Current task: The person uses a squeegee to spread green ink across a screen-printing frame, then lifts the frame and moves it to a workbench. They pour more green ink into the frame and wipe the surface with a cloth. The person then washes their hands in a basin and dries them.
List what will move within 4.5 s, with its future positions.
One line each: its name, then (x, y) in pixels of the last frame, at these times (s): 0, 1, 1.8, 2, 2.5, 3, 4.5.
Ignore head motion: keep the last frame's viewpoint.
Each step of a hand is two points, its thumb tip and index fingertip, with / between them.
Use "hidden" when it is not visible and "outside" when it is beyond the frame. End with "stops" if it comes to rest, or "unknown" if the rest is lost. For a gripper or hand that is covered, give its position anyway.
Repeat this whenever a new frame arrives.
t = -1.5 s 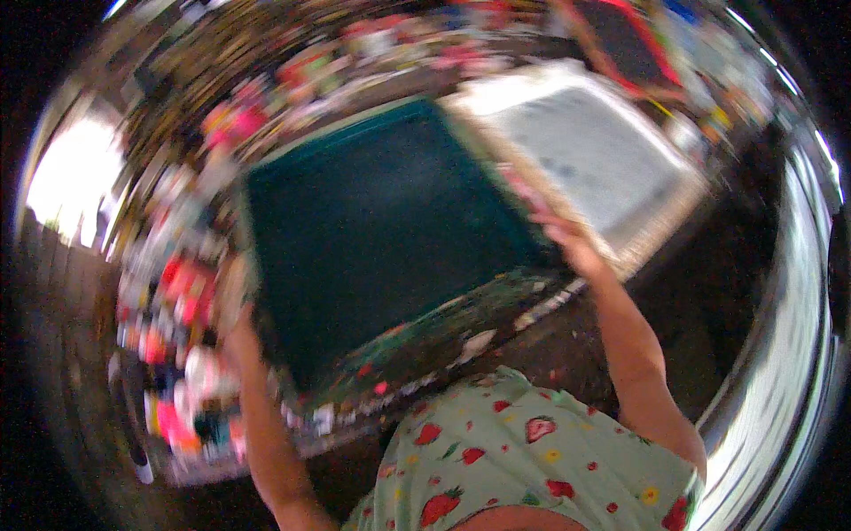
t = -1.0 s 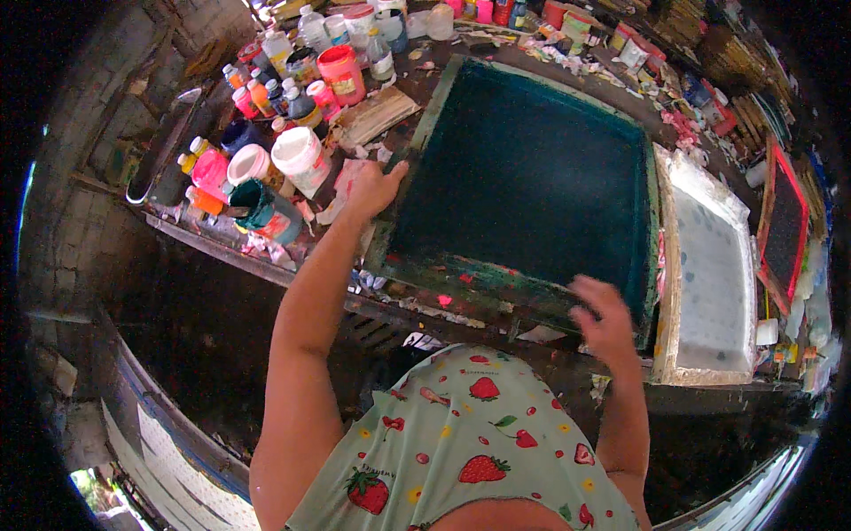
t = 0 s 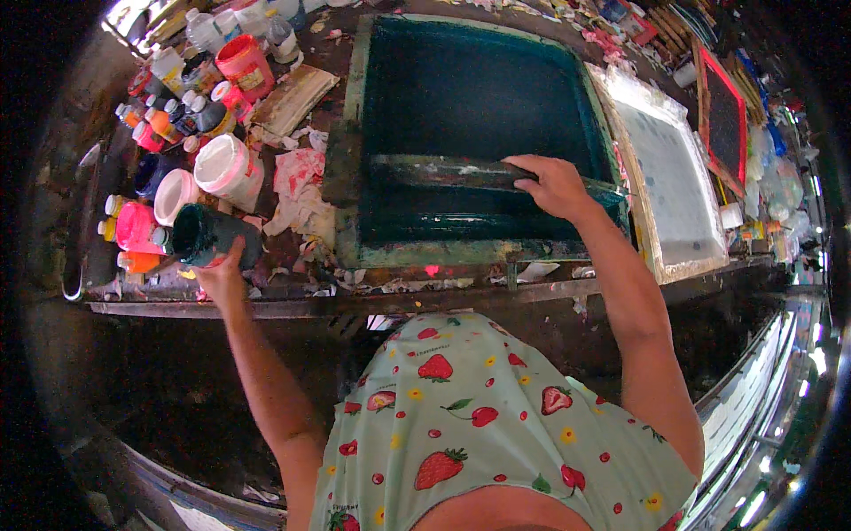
long ink-stained squeegee: (489, 177) (476, 211) (459, 99) (590, 12) outside hidden (625, 70)
green ink jar with stirring stick: (215, 238) (232, 299) (456, 257) (474, 197) (503, 149) (511, 130) (428, 11)
left hand: (241, 237)/(215, 231) (246, 268)/(201, 257) (402, 288)/(357, 234) (458, 222)/(419, 159) (511, 176)/(485, 123) (525, 154)/(494, 104) (404, 90)/(335, 24)
right hand: (517, 184)/(507, 159) (490, 205)/(482, 188) (507, 97)/(491, 86) outside (745, 26)/(723, 10) (735, 56)/(733, 34) (638, 105)/(653, 104)

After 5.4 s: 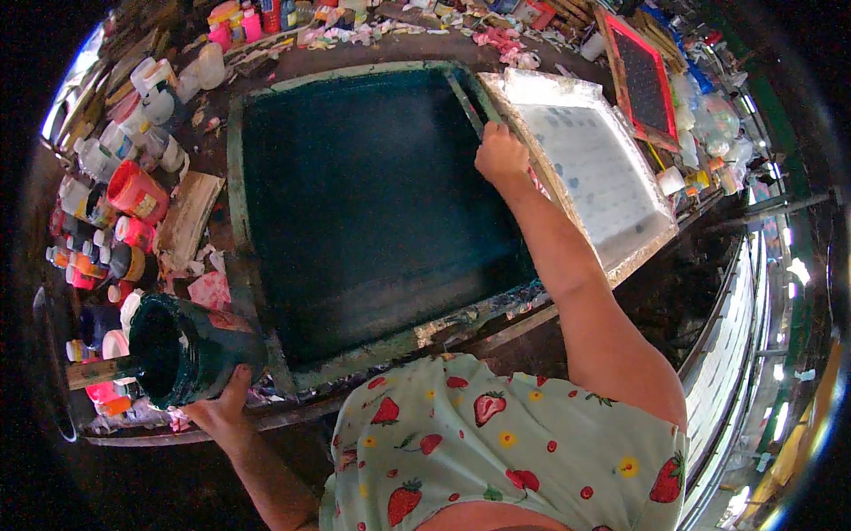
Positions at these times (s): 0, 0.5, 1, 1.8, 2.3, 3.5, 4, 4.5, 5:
long ink-stained squeegee: (489, 133) (445, 187) (416, 283) (368, 204) outside (306, 20) (410, 83) (380, 76) (351, 85)
green ink jar with stirring stick: (197, 350) (178, 401) (208, 485) (281, 493) (364, 264) (286, 310) (147, 266) (151, 404) (186, 473)
left hand: (236, 365)/(176, 343) (217, 403)/(158, 380) (242, 484)/(179, 471) (330, 499)/(259, 474) (396, 285)/(333, 237) (346, 361)/(256, 239) (205, 293)/(122, 224) (195, 416)/(126, 384) (213, 479)/(159, 480)
right hand: (486, 150)/(493, 134) (445, 188)/(442, 169) (421, 281)/(400, 263) (400, 186)/(375, 168) unknown

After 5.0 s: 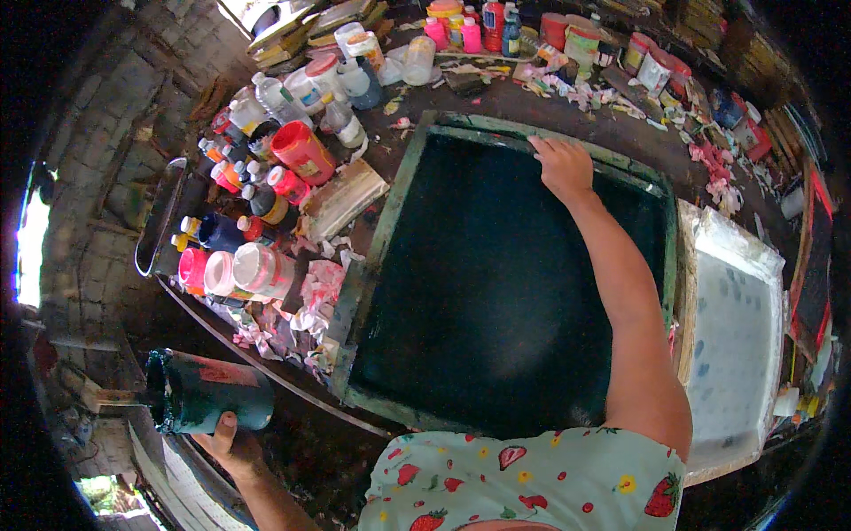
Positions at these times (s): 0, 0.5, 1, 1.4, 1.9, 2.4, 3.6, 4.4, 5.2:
long ink-stained squeegee: (548, 150) (523, 205) (481, 378) (484, 370) (477, 326) hidden (449, 37) (559, 348) (579, 282)
green ink jar with stirring stick: (210, 393) (205, 415) (198, 407) (196, 414) (218, 435) (356, 382) (328, 319) (292, 306) (213, 366)
left hand: (225, 414)/(187, 378) (229, 429)/(194, 390) (224, 416)/(188, 373) (209, 430)/(188, 379) (238, 443)/(216, 388) (384, 391)/(364, 330) (351, 351)/(329, 270) (319, 326)/(285, 248) (245, 362)/(205, 331)
right hand: (538, 156)/(532, 139) (531, 208)/(515, 196) (500, 386)/(486, 365) (489, 377)/(501, 352) (507, 331)/(502, 313) unknown

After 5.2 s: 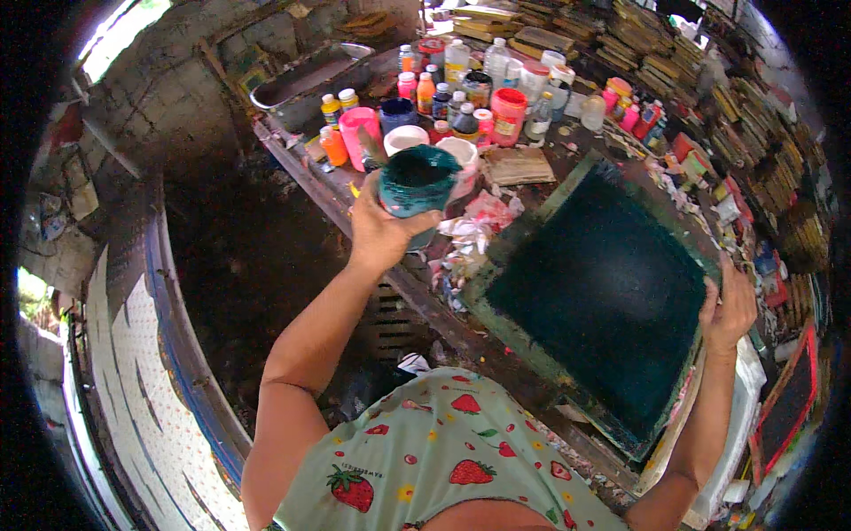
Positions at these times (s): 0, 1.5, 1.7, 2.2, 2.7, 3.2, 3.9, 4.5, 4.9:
long ink-stained squeegee: (705, 259) outside outside outside (245, 45) (282, 76) (317, 79) (296, 64) (296, 64)
green ink jar with stirring stick: (416, 194) (315, 115) stops
left hand: (440, 215)/(405, 167) (327, 129)/(323, 120) (325, 132)/(326, 121) (270, 135)/(278, 131) (232, 74)/(231, 65) (266, 77)/(267, 81) (308, 82)/(307, 82) (233, 59)/(240, 35) (211, 96)/(208, 88)
right hand: (710, 276)/(724, 251) outside outside outside (249, 60)/(248, 56) (270, 41)/(265, 25) (285, 37)/(287, 17) (217, 81)/(212, 54) (153, 190)/(140, 170)

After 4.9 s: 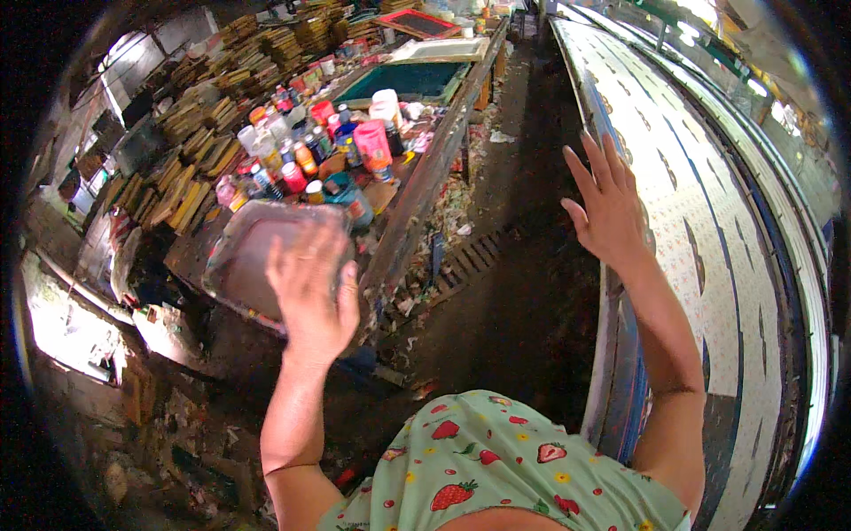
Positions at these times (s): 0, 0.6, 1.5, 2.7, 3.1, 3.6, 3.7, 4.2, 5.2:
dark flat scraper card: hidden hidden hidden hidden (412, 85) (295, 128) (265, 171) (266, 300) hidden
left hand: (346, 265)/(340, 230) (290, 118)/(286, 113) (387, 112)/(367, 81) (414, 111)/(400, 110) (402, 82)/(399, 77) (278, 114)/(263, 102) (250, 163)/(236, 152) (280, 310)/(268, 301) (254, 317)/(256, 319)
right hand: (572, 200)/(569, 148) (574, 179)/(562, 149) (481, 105)/(470, 88) (497, 95)/(488, 87) (489, 101)/(480, 94) (473, 97)/(463, 92) (470, 99)/(460, 94) (469, 107)/(457, 101) (490, 126)/(480, 118)

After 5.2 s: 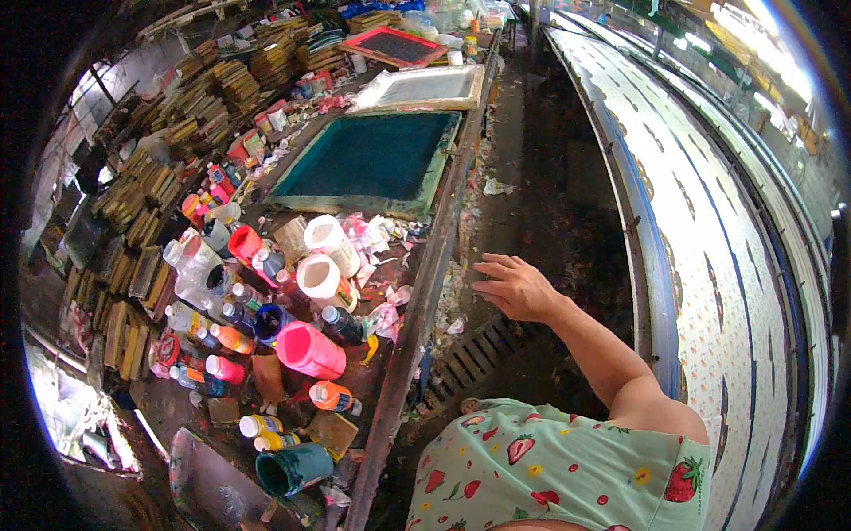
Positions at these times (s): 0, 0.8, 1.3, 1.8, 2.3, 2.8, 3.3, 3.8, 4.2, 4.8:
dark flat scraper card: hidden hidden hidden hidden hidden (404, 206) (532, 169) (423, 110) (370, 152) (348, 144)
left hand: (235, 506)/(238, 499) (256, 511)/(251, 512) (256, 510)/(242, 505) (243, 512)/(232, 511) (181, 495)/(174, 497) (400, 219)/(395, 211) (516, 168)/(513, 166) (343, 183)/(339, 180) (335, 222)/(330, 229) (334, 229)/(334, 243)
right hand: (493, 297)/(477, 286) (500, 293)/(485, 283) (500, 294)/(489, 284) (496, 306)/(484, 296) (494, 279)/(482, 271) (500, 228)/(490, 203) (544, 176)/(539, 168) (436, 112)/(428, 107) (386, 152)/(375, 149) (348, 150)/(338, 144)

